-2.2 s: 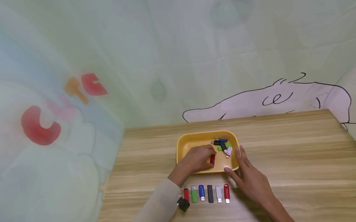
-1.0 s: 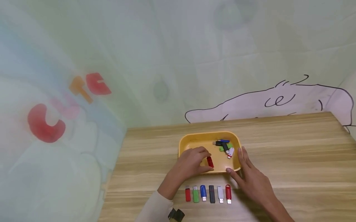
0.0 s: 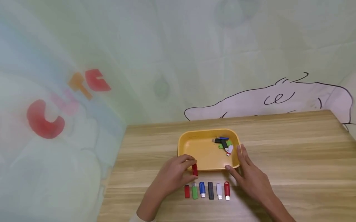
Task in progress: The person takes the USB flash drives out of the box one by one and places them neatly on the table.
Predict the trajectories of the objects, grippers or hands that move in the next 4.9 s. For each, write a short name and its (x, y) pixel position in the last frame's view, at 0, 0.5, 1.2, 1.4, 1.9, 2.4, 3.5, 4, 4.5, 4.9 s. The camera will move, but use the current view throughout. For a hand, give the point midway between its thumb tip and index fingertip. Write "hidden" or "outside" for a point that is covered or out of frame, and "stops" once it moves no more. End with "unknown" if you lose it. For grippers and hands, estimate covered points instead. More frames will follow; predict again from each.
dark red USB flash drive: (195, 169) (191, 178) (190, 191) (190, 196) (189, 207) (187, 212) stops
left hand: (191, 169) (187, 178) (186, 190) (186, 194) (186, 206) (184, 212) (184, 215) (185, 214) (185, 213) (189, 200)

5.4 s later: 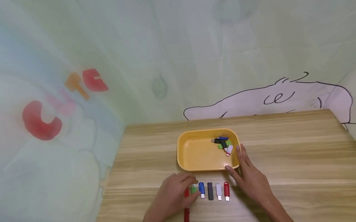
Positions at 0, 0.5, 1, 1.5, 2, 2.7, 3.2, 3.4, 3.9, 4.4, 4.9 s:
left hand: (193, 187) (196, 172) (200, 165) (204, 156) (206, 152) (210, 146) (214, 145) stops

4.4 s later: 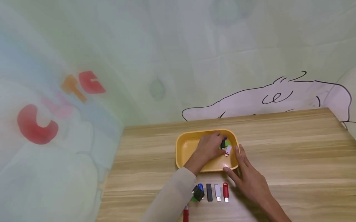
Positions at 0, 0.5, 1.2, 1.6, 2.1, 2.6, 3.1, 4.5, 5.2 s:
black USB flash drive: (223, 145) (224, 145) (224, 146) (225, 147) (226, 148) (226, 149) (223, 150) (211, 165) (206, 176)
left hand: (217, 145) (215, 147) (217, 145) (219, 146) (221, 146) (221, 147) (218, 149) (207, 164) (203, 174)

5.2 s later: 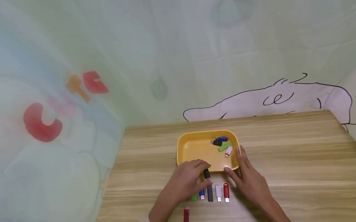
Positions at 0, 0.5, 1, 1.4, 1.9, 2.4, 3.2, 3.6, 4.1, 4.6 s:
black USB flash drive: (207, 175) (206, 186) (200, 200) (197, 209) (197, 214) (195, 216) stops
left hand: (204, 174) (204, 185) (199, 199) (198, 208) (198, 213) (197, 215) (194, 218) stops

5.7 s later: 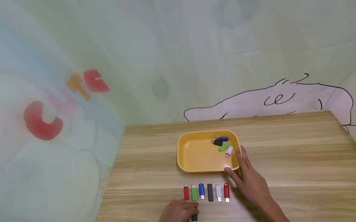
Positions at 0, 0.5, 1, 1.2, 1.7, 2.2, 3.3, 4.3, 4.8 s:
left hand: (195, 218) (194, 217) (195, 208) (196, 199) (202, 187) (204, 175) (205, 151) (209, 145) (211, 144)

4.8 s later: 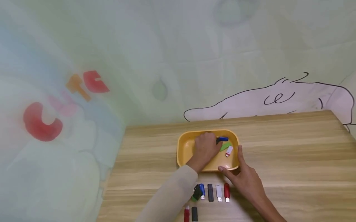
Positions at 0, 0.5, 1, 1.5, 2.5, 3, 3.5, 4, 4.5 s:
short black USB flash drive: (217, 141) hidden hidden hidden (216, 147) (214, 149) (212, 151) (213, 153) (211, 157)
left hand: (211, 144) (213, 143) (213, 143) (211, 143) (209, 146) (207, 148) (204, 149) (205, 152) (206, 155)

